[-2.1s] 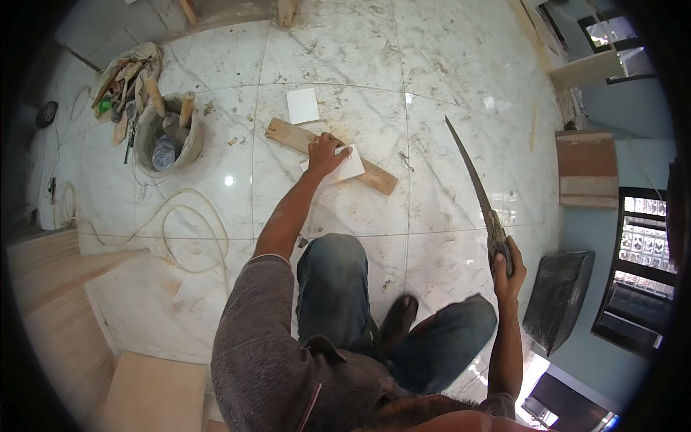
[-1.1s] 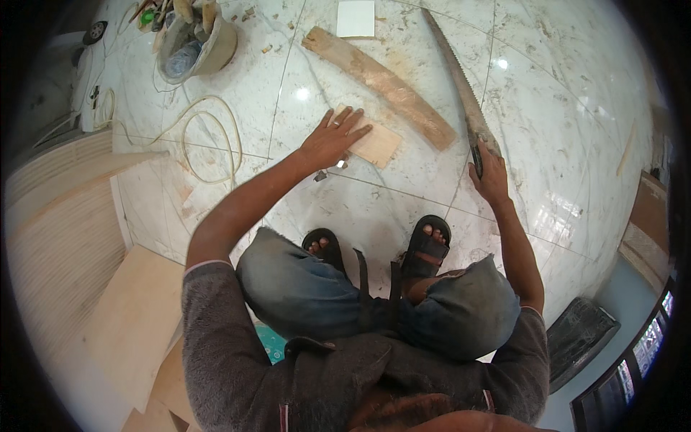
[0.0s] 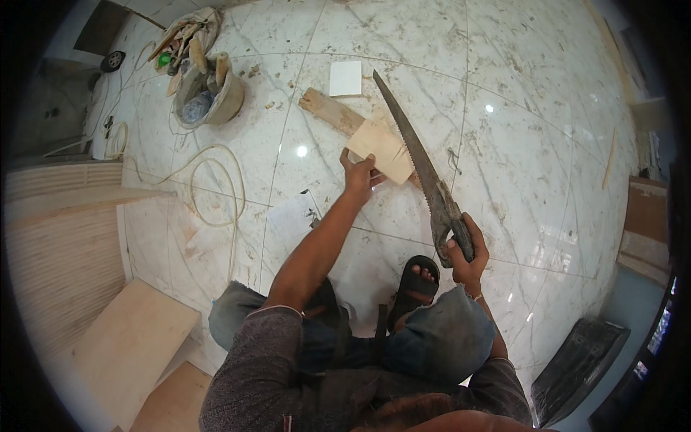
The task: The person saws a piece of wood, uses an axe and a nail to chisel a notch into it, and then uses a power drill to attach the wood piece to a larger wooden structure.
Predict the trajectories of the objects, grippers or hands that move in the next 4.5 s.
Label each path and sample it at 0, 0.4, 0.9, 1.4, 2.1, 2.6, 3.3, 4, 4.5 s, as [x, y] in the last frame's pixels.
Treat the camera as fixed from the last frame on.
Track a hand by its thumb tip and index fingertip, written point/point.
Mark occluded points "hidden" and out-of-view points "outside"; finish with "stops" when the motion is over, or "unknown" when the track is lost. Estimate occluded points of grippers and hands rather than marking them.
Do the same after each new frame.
hand saw: [424, 173] [422, 182] [433, 188] [424, 198] [425, 195] [445, 207] [442, 192] [454, 192] [440, 185]
small notched plywood piece with one white face: [383, 150] [391, 143] [404, 147] [412, 143] [414, 142] [414, 141] [414, 135] [412, 131] [412, 137]
left hand: [375, 156]/[352, 149] [364, 140]/[347, 133] [382, 138]/[370, 119] [378, 137]/[375, 135] [384, 137]/[380, 138] [386, 138]/[384, 139] [385, 135]/[383, 136] stops
right hand: [452, 241]/[463, 216] [449, 251]/[461, 228] [457, 259]/[469, 240] [448, 265]/[461, 243] [450, 264]/[459, 237] [475, 274]/[482, 244] [484, 257]/[488, 228] [495, 253]/[500, 230] [479, 239]/[483, 217]

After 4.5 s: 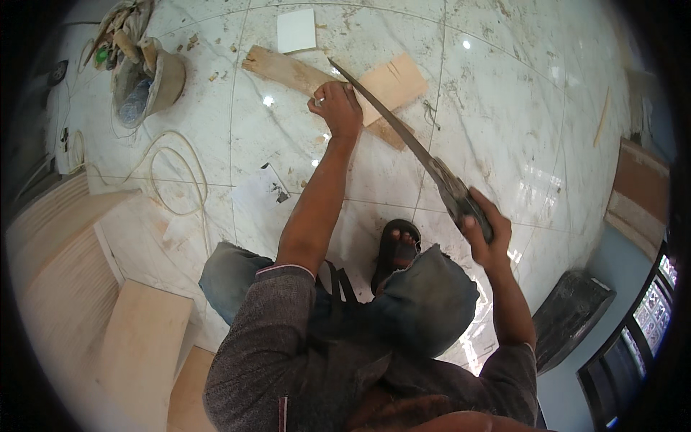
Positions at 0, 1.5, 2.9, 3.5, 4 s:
hand saw: [421, 153] [421, 176] [421, 154] [423, 161] [435, 175]
small notched plywood piece with one white face: [387, 89] [393, 89] [392, 89] [402, 96] [398, 96]
left hand: [349, 87]/[345, 89] [356, 86]/[353, 87] [355, 91]/[352, 92] [364, 96]/[360, 96] [362, 93]/[358, 94]
right hand: [467, 219]/[472, 191] [460, 264]/[471, 235] [472, 231]/[476, 203] [469, 237]/[475, 208] [485, 251]/[491, 222]

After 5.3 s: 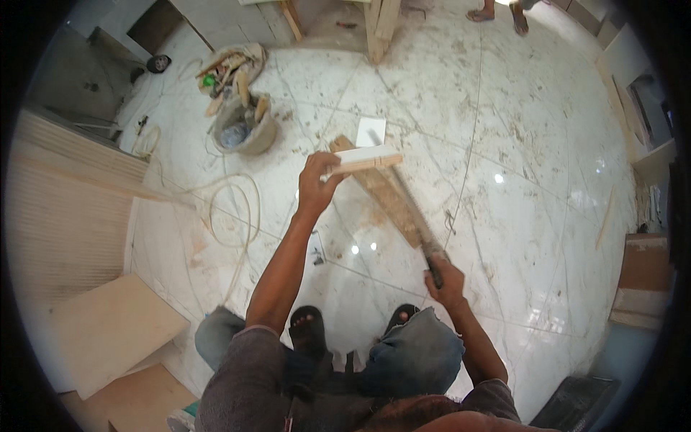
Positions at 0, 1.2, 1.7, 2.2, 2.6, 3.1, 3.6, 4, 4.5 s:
hand saw: [412, 211] [425, 212] [442, 241] [428, 234] [427, 249] [431, 251] [434, 256] [433, 259] [423, 237]
small notched plywood piece with one white face: [362, 162] [354, 177] [386, 210] [392, 208] [410, 195] [420, 196] stops
left hand: [348, 176]/[340, 166] [349, 202]/[349, 195] [393, 197]/[400, 175] [370, 190]/[370, 187] [389, 193]/[382, 186] [396, 187]/[393, 186] [396, 189]/[393, 189] [393, 192]/[391, 192] [390, 193]/[389, 193]
right hand: [427, 274]/[433, 256] [434, 276]/[447, 253] [448, 310]/[463, 289] [443, 307]/[459, 284] [443, 310]/[457, 290] [447, 317]/[461, 296] [463, 319]/[472, 299] [459, 325]/[469, 303] [445, 306]/[453, 279]

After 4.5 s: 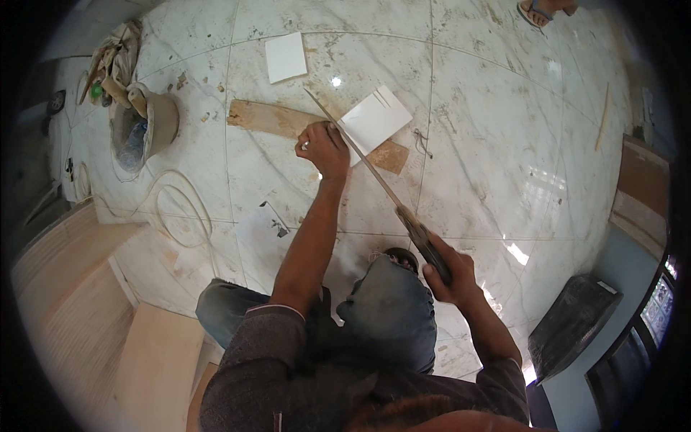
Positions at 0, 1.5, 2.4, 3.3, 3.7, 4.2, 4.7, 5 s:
hand saw: [387, 189] [412, 201] [397, 188] [420, 225] [414, 206] [403, 192] [392, 168] [390, 168]
small notched plywood piece with one white face: [371, 123] [374, 118] [371, 122] [383, 132] [377, 121] [379, 121] [376, 115] [375, 114]
left hand: [331, 126]/[330, 126] [338, 120]/[335, 119] [338, 125]/[335, 130] [346, 131]/[343, 135] [343, 126]/[339, 129] [342, 122]/[338, 127] [347, 120]/[337, 119] [359, 128]/[326, 123]
right hand: [430, 276]/[435, 242] [457, 281]/[466, 250] [440, 265]/[443, 227] [457, 293]/[462, 263] [462, 270]/[465, 237] [449, 261]/[453, 227] [435, 234]/[440, 205] [432, 236]/[438, 206]

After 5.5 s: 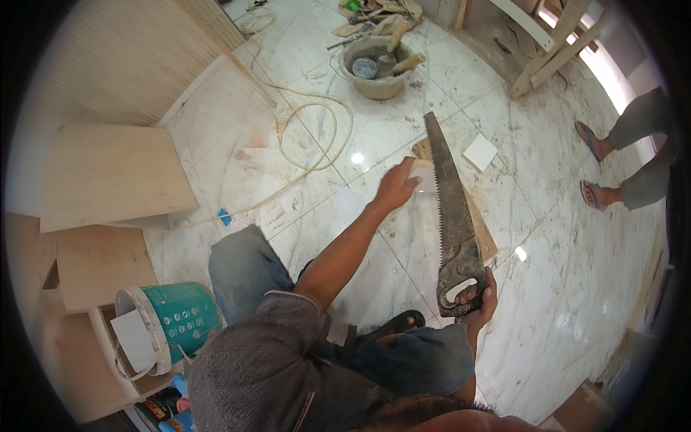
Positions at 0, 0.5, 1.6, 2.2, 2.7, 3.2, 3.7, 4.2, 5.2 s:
hand saw: [453, 216] [458, 160] [467, 168] stops
small notched plywood piece with one white face: [425, 178] [360, 187] [321, 150] [266, 164] [311, 146] [410, 170] [424, 191] [424, 187] [429, 164]
long iron nail: [343, 43] [343, 43] [343, 43] [336, 59] [375, 72] [475, 124] [460, 142] [436, 127] [291, 88]
left hand: [416, 181]/[413, 165] [361, 174]/[366, 159] [314, 126]/[310, 124] [262, 147]/[257, 146] [305, 118]/[307, 121] [403, 135]/[407, 137] [416, 163]/[412, 153] [428, 163]/[430, 162] [298, 97]/[303, 104]
right hand: [491, 289]/[486, 269] [451, 213]/[457, 197] [390, 36]/[393, 34] [334, 57]/[338, 59] outside [508, 115]/[512, 120] [484, 139]/[489, 142] [444, 122]/[448, 121] [362, 2]/[363, 11]

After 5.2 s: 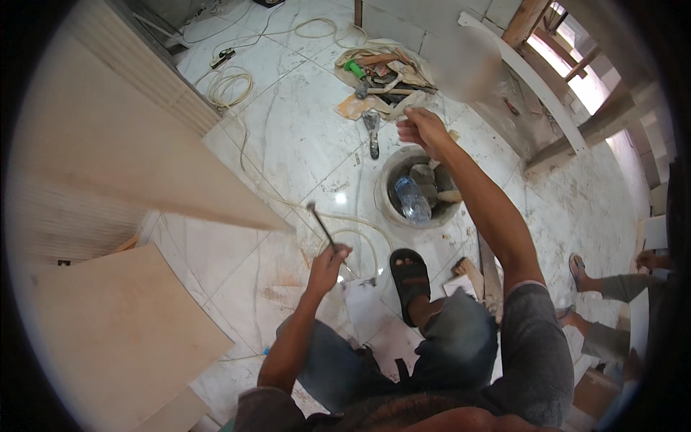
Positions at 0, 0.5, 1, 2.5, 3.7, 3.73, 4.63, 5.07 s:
long iron nail: [326, 232] [320, 295] [319, 250] [451, 265] [477, 249] [479, 248] [484, 249] [493, 260]
axe with wooden handle: [379, 59] [375, 62] [399, 34] [496, 275] [484, 297] [484, 297] [504, 296] [552, 293]
left hand: [343, 252]/[346, 253] [320, 294]/[321, 287] [337, 258]/[340, 255] [451, 277]/[451, 274] [478, 262]/[475, 256] [481, 261]/[478, 256] [484, 258]/[479, 257] [486, 264]/[482, 261]
right hand: [409, 108]/[404, 114] [364, 59]/[367, 61] [417, 50]/[401, 43] [490, 297]/[496, 288] [476, 311]/[472, 309] [476, 311]/[472, 309] [495, 312]/[491, 308] [547, 317]/[556, 296]

